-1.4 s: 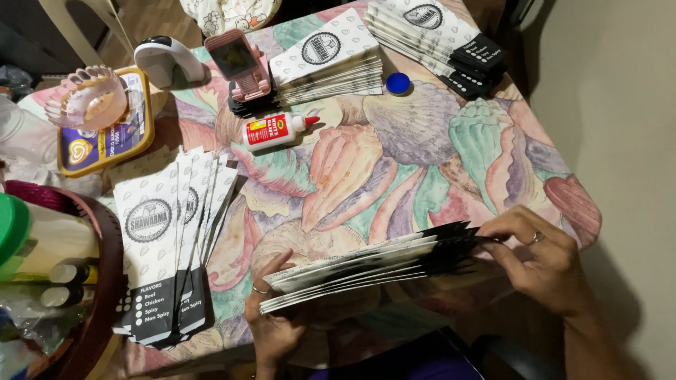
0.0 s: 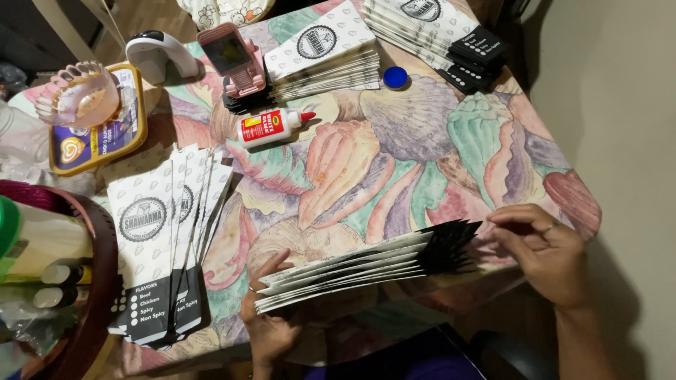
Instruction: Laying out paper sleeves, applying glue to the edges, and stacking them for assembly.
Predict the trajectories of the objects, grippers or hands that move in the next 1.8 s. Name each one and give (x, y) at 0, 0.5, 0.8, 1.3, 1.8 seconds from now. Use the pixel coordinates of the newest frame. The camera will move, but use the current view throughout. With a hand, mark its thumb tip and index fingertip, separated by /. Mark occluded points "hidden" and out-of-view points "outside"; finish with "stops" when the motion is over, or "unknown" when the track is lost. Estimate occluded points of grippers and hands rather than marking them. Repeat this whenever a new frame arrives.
right hand: (491, 236)/(491, 221) (481, 236)/(472, 227) (473, 245)/(471, 236) (473, 231)/(473, 220) (470, 235)/(467, 222)

